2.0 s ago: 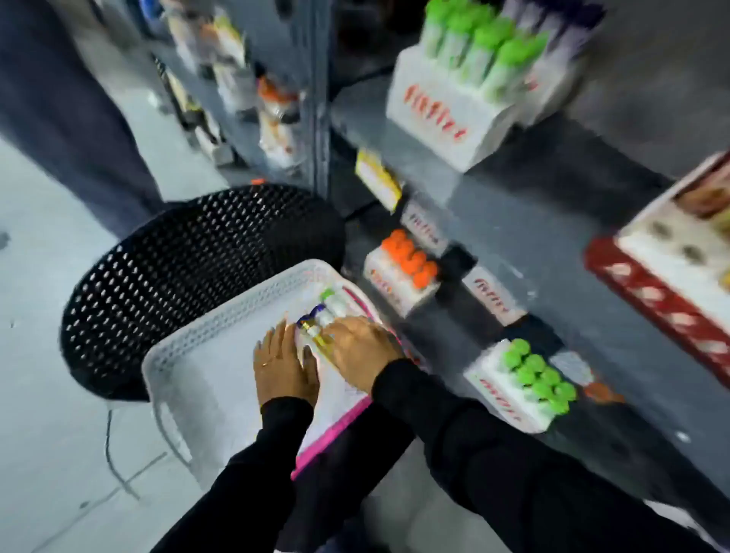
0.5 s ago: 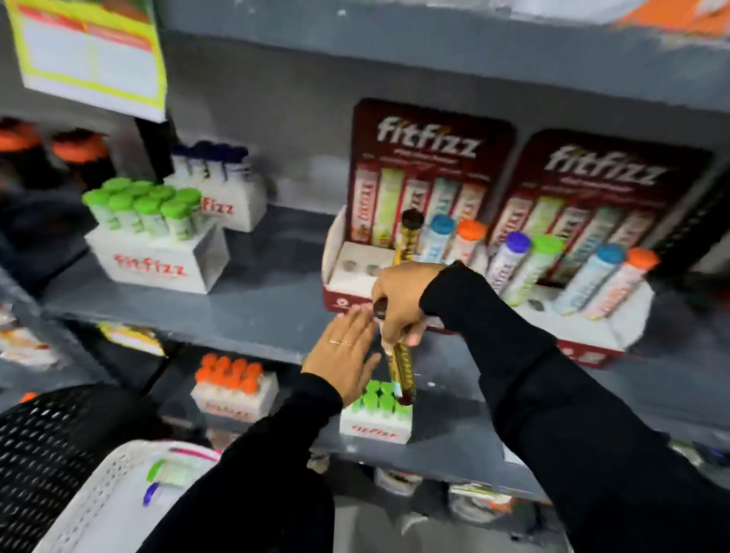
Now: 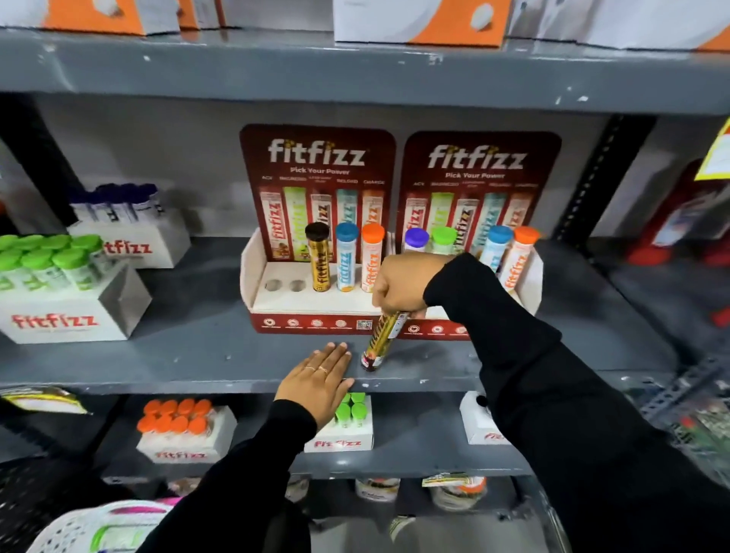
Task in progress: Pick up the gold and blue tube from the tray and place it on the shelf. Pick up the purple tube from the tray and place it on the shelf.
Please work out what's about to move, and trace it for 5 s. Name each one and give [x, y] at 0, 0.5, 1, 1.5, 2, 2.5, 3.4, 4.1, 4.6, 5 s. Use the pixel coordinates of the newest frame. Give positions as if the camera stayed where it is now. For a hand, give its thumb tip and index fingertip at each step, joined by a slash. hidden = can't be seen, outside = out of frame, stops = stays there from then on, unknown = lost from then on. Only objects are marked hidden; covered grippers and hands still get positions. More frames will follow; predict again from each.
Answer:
gold tube with dark cap: [383, 334] [419, 321] [461, 277] [454, 261] [457, 260] [458, 266] [474, 266] stops
white tube with purple cap: outside outside outside outside outside outside outside outside [123, 551] [158, 416]
left hand: [349, 365]/[340, 370] [349, 366]/[336, 367] [350, 365]/[336, 364] [352, 367]/[336, 361] [349, 367]/[335, 361] [351, 367]/[335, 362] [253, 428]/[245, 399] outside outside [140, 429]/[130, 420]
right hand: [381, 300]/[384, 301] [438, 291]/[421, 285] [485, 223]/[484, 218] [482, 218]/[478, 212] [491, 218]/[491, 212] [490, 234]/[489, 225] [220, 332]/[209, 337] outside/[93, 548] outside/[111, 542] [136, 396]/[146, 395]

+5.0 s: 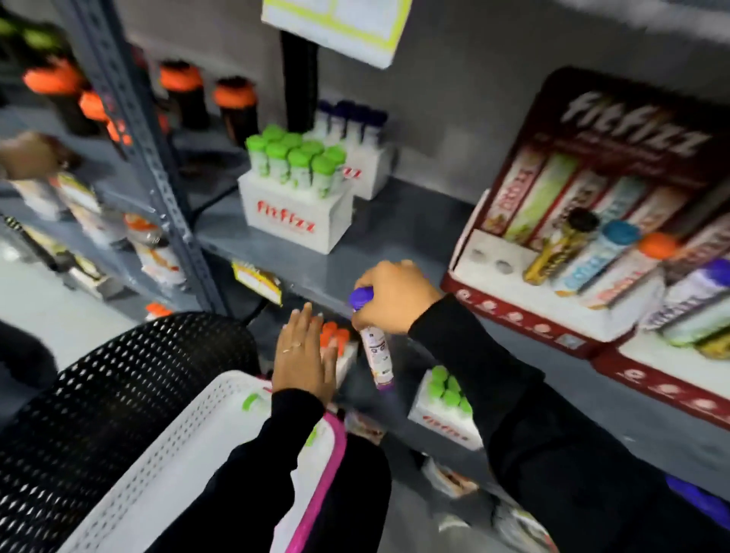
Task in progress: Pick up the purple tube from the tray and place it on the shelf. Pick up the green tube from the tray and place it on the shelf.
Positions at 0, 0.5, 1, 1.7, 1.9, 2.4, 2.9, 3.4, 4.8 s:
white tube with purple cap: [374, 343] [524, 298] [538, 292] [531, 235] [519, 223] [512, 223] [505, 227] stops
white tube with green cap: [259, 406] [259, 406] [259, 406] [259, 406] [259, 406] [259, 406] [259, 406] [259, 406] [425, 315]
left hand: [331, 338]/[317, 323] [448, 309]/[422, 281] [445, 311]/[426, 280] [447, 310]/[427, 278] [447, 310]/[428, 278] [445, 310]/[426, 278] [449, 312]/[426, 289] [262, 456]/[245, 459] [390, 312]/[368, 293]
right hand: [358, 315]/[365, 318] [507, 268]/[505, 249] [552, 243]/[536, 238] [533, 192]/[546, 179] [528, 172]/[533, 165] [526, 181]/[529, 183] [484, 167]/[499, 157] [265, 383]/[269, 385] [403, 282]/[414, 266]

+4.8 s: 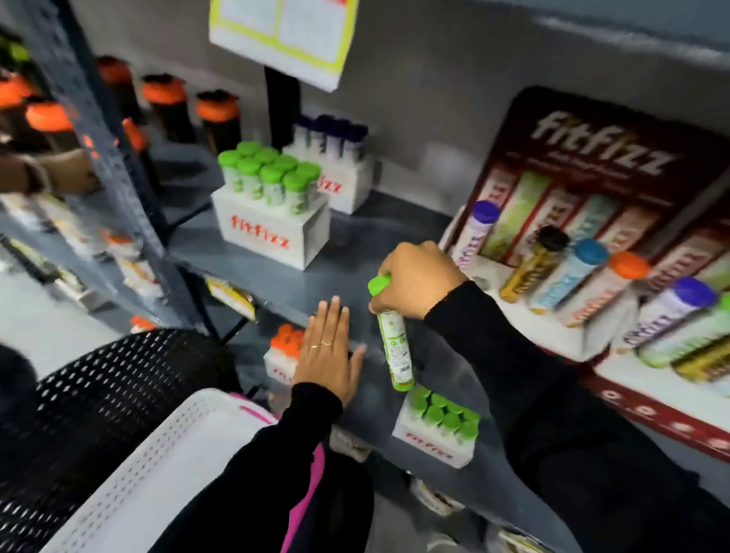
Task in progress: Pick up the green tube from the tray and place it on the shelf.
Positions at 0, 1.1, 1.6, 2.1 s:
white tube with green cap: [392, 336] [512, 253] [506, 254] [540, 271]
left hand: [360, 333]/[340, 312] [416, 323]/[395, 290] [414, 323]/[394, 290] [426, 328]/[402, 296]
right hand: [368, 304]/[381, 286] [508, 206]/[526, 192] [507, 214]/[517, 210] [550, 225]/[555, 210]

